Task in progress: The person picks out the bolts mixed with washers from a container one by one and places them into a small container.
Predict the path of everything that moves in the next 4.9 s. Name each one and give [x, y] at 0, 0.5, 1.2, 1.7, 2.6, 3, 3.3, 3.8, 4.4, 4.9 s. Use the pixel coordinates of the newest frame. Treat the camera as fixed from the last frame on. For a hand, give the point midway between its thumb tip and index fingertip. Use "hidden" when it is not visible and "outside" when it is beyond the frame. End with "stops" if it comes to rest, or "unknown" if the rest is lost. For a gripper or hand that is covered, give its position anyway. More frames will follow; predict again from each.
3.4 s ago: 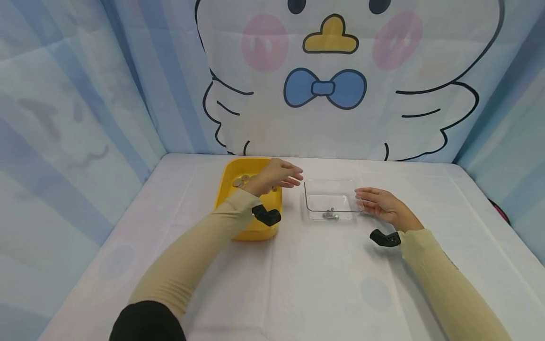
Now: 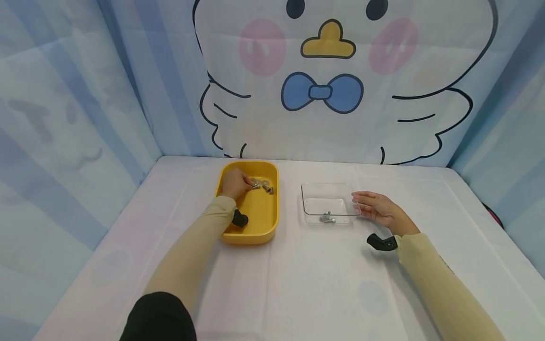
silver metal bolt: [251, 188] [252, 186] [253, 187] [253, 186] [255, 184] [256, 182] [258, 178] [259, 173] [256, 169] [258, 161]
left hand: [253, 186] [252, 186] [254, 186] [255, 186] [255, 183] [257, 182] [257, 179] [258, 175] [256, 171] [259, 164]

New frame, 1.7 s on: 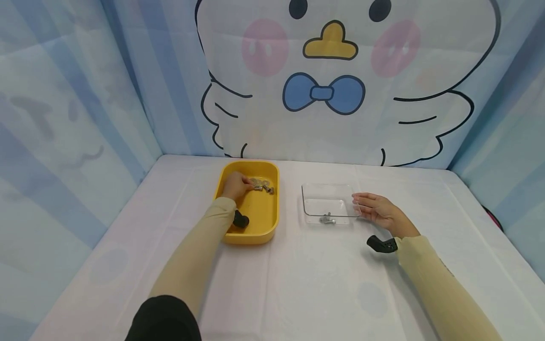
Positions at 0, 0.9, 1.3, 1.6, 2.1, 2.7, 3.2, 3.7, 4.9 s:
silver metal bolt: [254, 187] [255, 184] [257, 182] [259, 178] [260, 173] [257, 169] [259, 161] [261, 156] [272, 157]
left hand: [256, 186] [256, 183] [257, 182] [258, 180] [259, 175] [257, 171] [259, 164] [261, 160] [274, 162]

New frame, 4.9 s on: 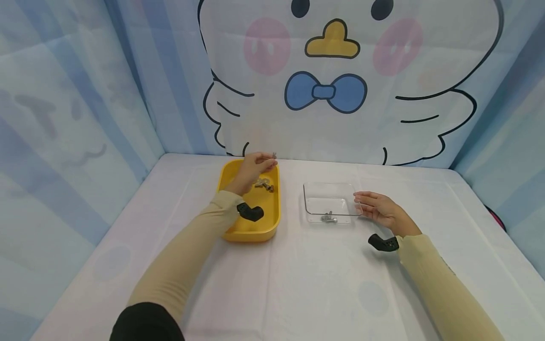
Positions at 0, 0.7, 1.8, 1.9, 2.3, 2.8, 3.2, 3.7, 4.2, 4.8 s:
silver metal bolt: [274, 155] [292, 161] [313, 176] [313, 179] [313, 187] [314, 196] [313, 198] [324, 209] stops
left hand: [276, 160] [294, 165] [312, 180] [312, 182] [312, 190] [312, 196] [312, 196] [313, 195] [313, 193] [306, 183]

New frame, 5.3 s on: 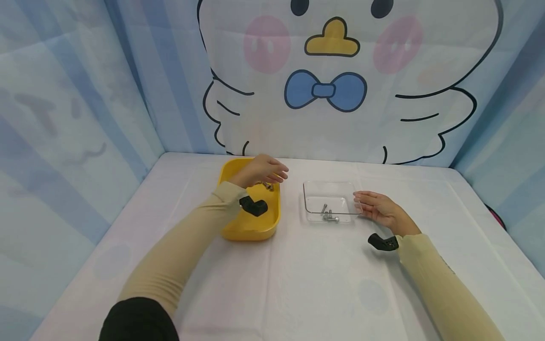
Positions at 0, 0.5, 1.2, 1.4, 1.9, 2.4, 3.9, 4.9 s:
silver metal bolt: [259, 184] [259, 184] [259, 184] [259, 183] [259, 185] [258, 194] [265, 195] [271, 196]
left hand: [288, 171] [275, 166] [263, 174] [263, 177] [264, 181] [264, 186] [269, 195] [275, 197]

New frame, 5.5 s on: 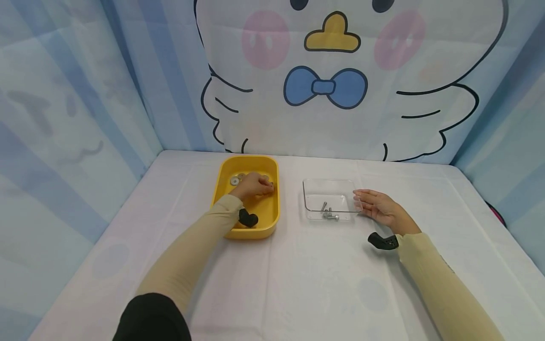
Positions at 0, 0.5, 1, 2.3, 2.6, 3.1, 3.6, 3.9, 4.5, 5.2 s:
silver metal bolt: [272, 190] [274, 189] [274, 188] [280, 165] [287, 164] [297, 168] [309, 174] [313, 176] [319, 177] [320, 179]
left hand: [275, 190] [276, 186] [276, 184] [281, 162] [288, 162] [298, 167] [309, 172] [313, 174] [317, 174] [318, 176]

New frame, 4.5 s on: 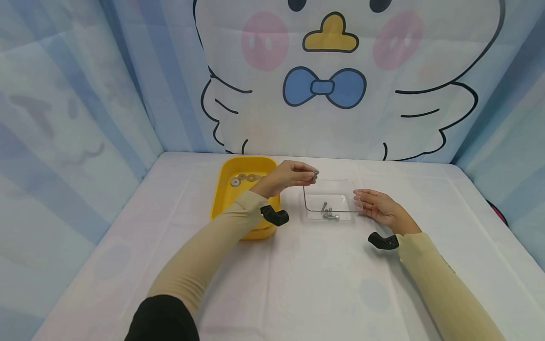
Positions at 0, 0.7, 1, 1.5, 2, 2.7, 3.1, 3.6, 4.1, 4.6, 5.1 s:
silver metal bolt: [316, 175] [317, 177] [317, 179] [318, 179] [317, 179] [311, 187] [312, 209] stops
left hand: [317, 174] [318, 176] [318, 177] [317, 177] [317, 179] [312, 185] [311, 184] [311, 182] [310, 179] [296, 165] [270, 168]

